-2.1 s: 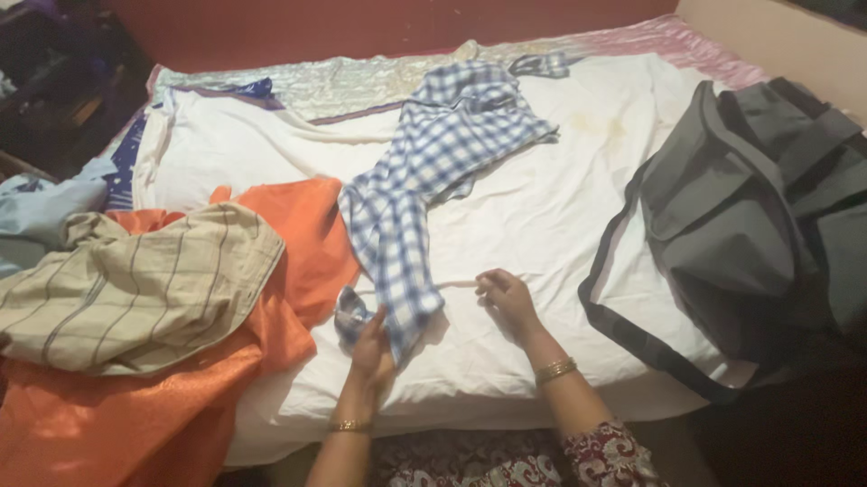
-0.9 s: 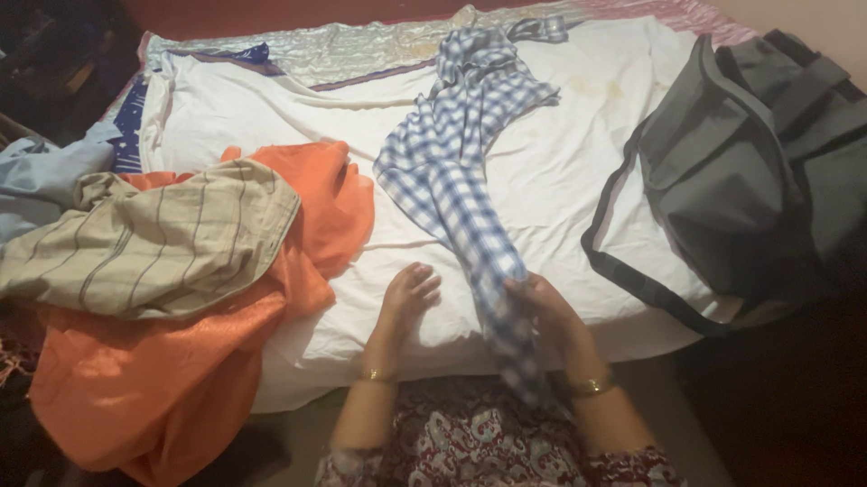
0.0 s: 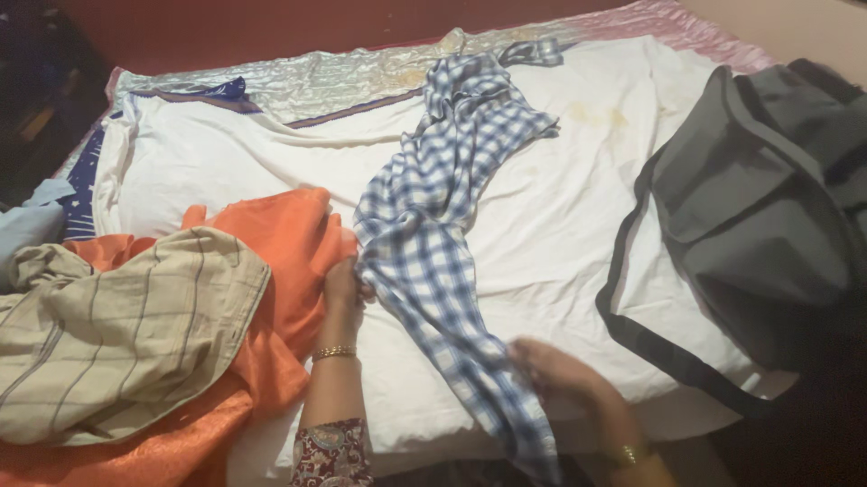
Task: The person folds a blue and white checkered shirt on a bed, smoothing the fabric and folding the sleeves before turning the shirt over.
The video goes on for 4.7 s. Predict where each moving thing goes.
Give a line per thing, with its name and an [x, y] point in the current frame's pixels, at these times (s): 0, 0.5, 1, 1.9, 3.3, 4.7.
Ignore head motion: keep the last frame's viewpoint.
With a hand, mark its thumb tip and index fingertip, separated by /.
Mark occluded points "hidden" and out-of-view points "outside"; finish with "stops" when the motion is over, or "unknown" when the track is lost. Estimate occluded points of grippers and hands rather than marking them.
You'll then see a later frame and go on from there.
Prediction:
blue and white checkered shirt: [431, 203] [436, 205] [426, 180] [426, 183] stops
left hand: [354, 253]/[361, 267] [373, 230]/[372, 241] [342, 188]/[330, 184] [350, 243]/[349, 232] [387, 277]/[386, 269] [443, 423]/[438, 398]
right hand: [507, 348]/[500, 359] [454, 229]/[451, 237] [463, 189]/[463, 176] [457, 211]/[475, 189] outside [510, 406]/[502, 390]

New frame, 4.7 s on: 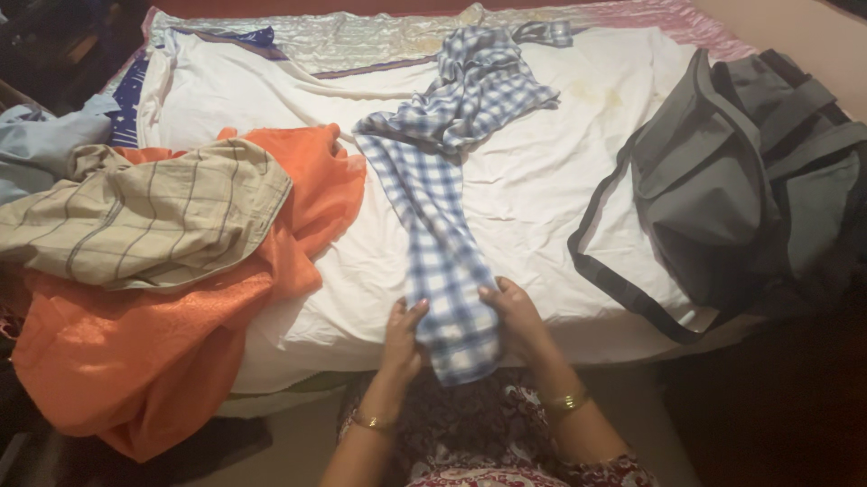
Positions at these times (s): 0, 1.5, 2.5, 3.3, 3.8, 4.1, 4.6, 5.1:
blue and white checkered shirt: [433, 141] [431, 152] [435, 171] [439, 164] [439, 168] [438, 165] [439, 160] [433, 167]
left hand: [428, 304]/[426, 295] [445, 241]/[424, 224] [431, 177]/[407, 167] [388, 141]/[382, 141] [374, 144]/[364, 149] [371, 138]/[366, 144] [372, 136]/[364, 142] [371, 176]/[361, 168]
right hand: [483, 292]/[478, 288] [424, 261]/[435, 221] [421, 195]/[431, 168] [445, 138]/[444, 143] [446, 152]/[463, 154] [458, 149]/[470, 149] [463, 146]/[472, 142] [470, 168]/[473, 168]

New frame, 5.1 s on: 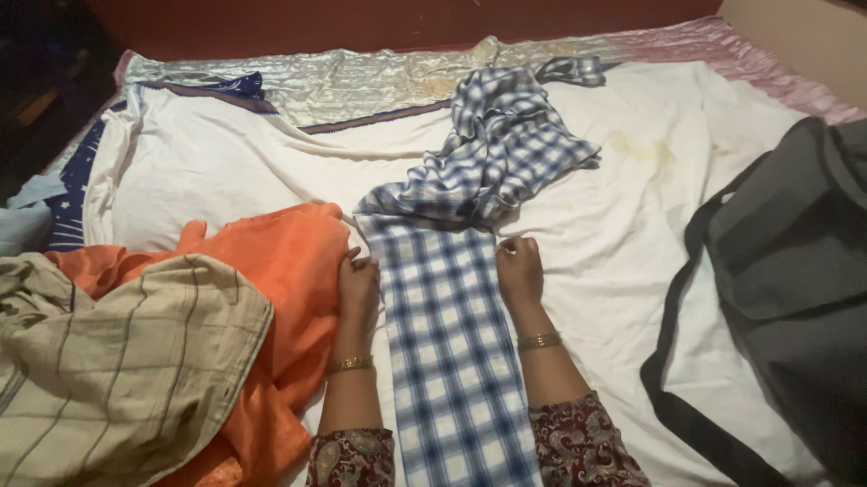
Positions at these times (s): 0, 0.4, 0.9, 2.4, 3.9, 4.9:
left hand: [377, 261]/[365, 247] [389, 271]/[375, 255] [382, 274]/[375, 260] [398, 261]/[370, 240] [445, 262]/[421, 249] [382, 254]/[369, 245]
right hand: [502, 247]/[505, 245] [488, 260]/[501, 266] [492, 261]/[499, 263] [453, 261]/[485, 231] [424, 291]/[424, 259] [422, 292]/[425, 258]

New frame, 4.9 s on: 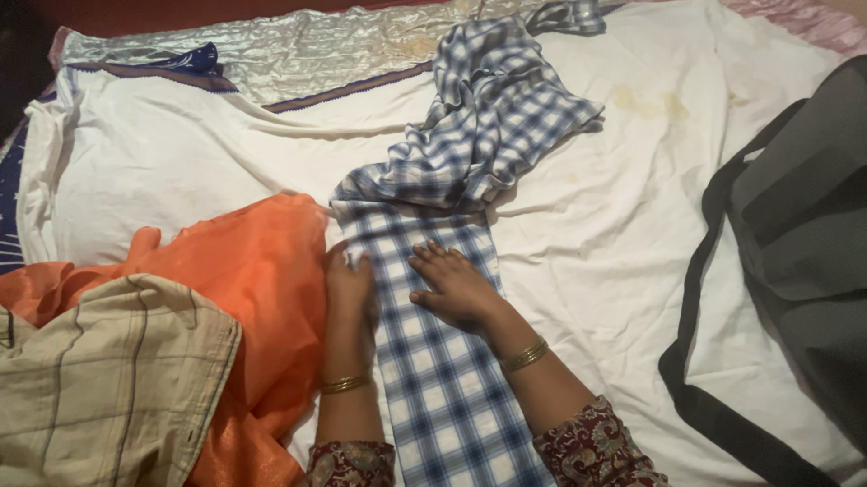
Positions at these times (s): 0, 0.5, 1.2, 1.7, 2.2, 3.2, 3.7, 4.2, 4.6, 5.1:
blue and white checkered shirt: [431, 196] [430, 197] [429, 200] [429, 199] [423, 200] [427, 201] [426, 201] [433, 212] [434, 210] [441, 230]
left hand: [364, 257]/[350, 246] [368, 304]/[362, 302] [367, 268]/[367, 288] [362, 267]/[357, 279] [448, 273]/[437, 239] [410, 254]/[369, 234] [462, 269]/[444, 243] [452, 270]/[427, 246] [453, 318]/[425, 290] [471, 384]/[432, 344]
right hand: [412, 297]/[412, 256] [411, 296]/[412, 257] [411, 296]/[411, 258] [423, 268]/[448, 227] [402, 296]/[401, 270] [439, 253]/[472, 220] [425, 286]/[421, 247] [432, 283]/[430, 244] [434, 313]/[445, 268] [464, 373]/[479, 327]

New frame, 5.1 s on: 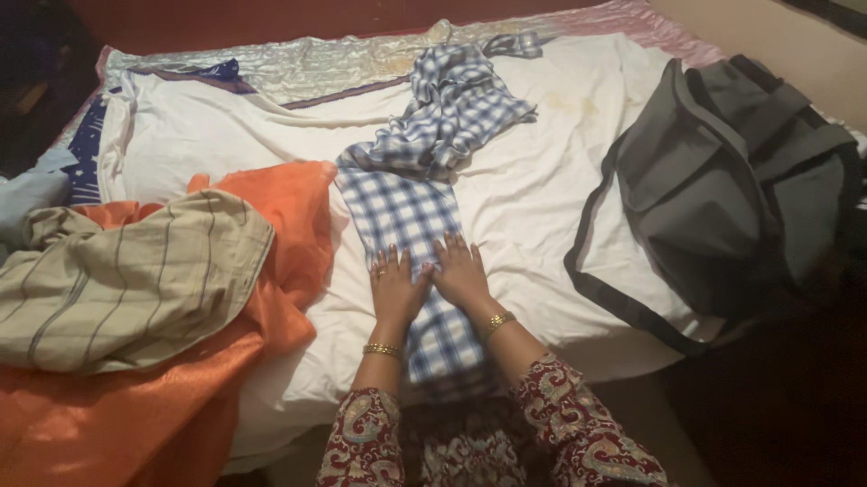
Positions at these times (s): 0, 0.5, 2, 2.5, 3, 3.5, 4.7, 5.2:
blue and white checkered shirt: [412, 168] [412, 173] [411, 175] [410, 182] [419, 185] [410, 177] [403, 175] [404, 182]
left hand: [430, 268]/[405, 249] [418, 294]/[384, 268] [412, 366]/[395, 371] [414, 401]/[415, 400] [433, 311]/[425, 292] [435, 295]/[412, 275] [402, 338]/[375, 315] [455, 347]/[451, 325]
right hand: [427, 266]/[438, 240] [452, 290]/[462, 259] [483, 313]/[493, 308] [480, 346]/[495, 342] [437, 307]/[447, 279] [432, 295]/[435, 265] [477, 309]/[496, 279] [429, 357]/[421, 327]

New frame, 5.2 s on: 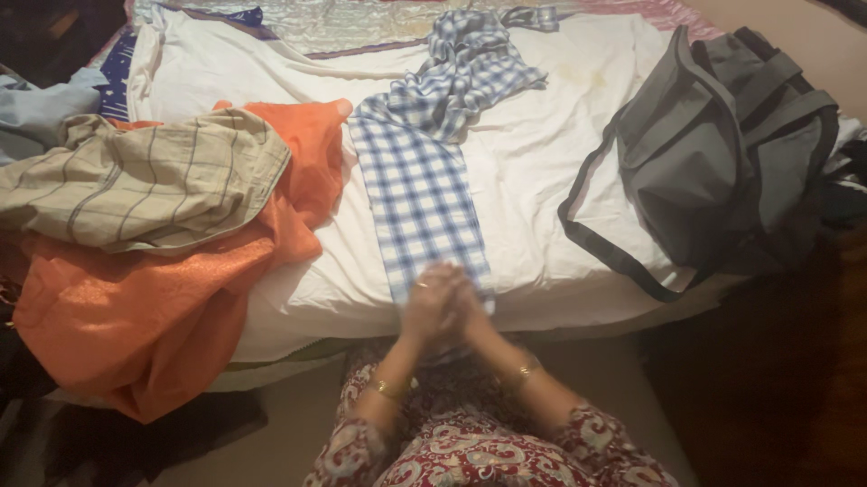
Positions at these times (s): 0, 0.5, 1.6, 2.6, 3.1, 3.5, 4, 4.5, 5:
left hand: [455, 291]/[453, 272] [428, 297]/[412, 265] [411, 330]/[407, 335] [420, 354]/[398, 301] [415, 341]/[416, 331] [407, 249]/[404, 247] [407, 248]/[388, 233] [395, 247]/[371, 225] [450, 257]/[444, 236]
right hand: [429, 304]/[423, 276] [431, 308]/[441, 267] [481, 321]/[491, 306] [496, 328]/[484, 314] [486, 321]/[482, 321] [477, 247]/[474, 237] [479, 230]/[484, 219] [477, 243]/[479, 224] [419, 283]/[421, 251]

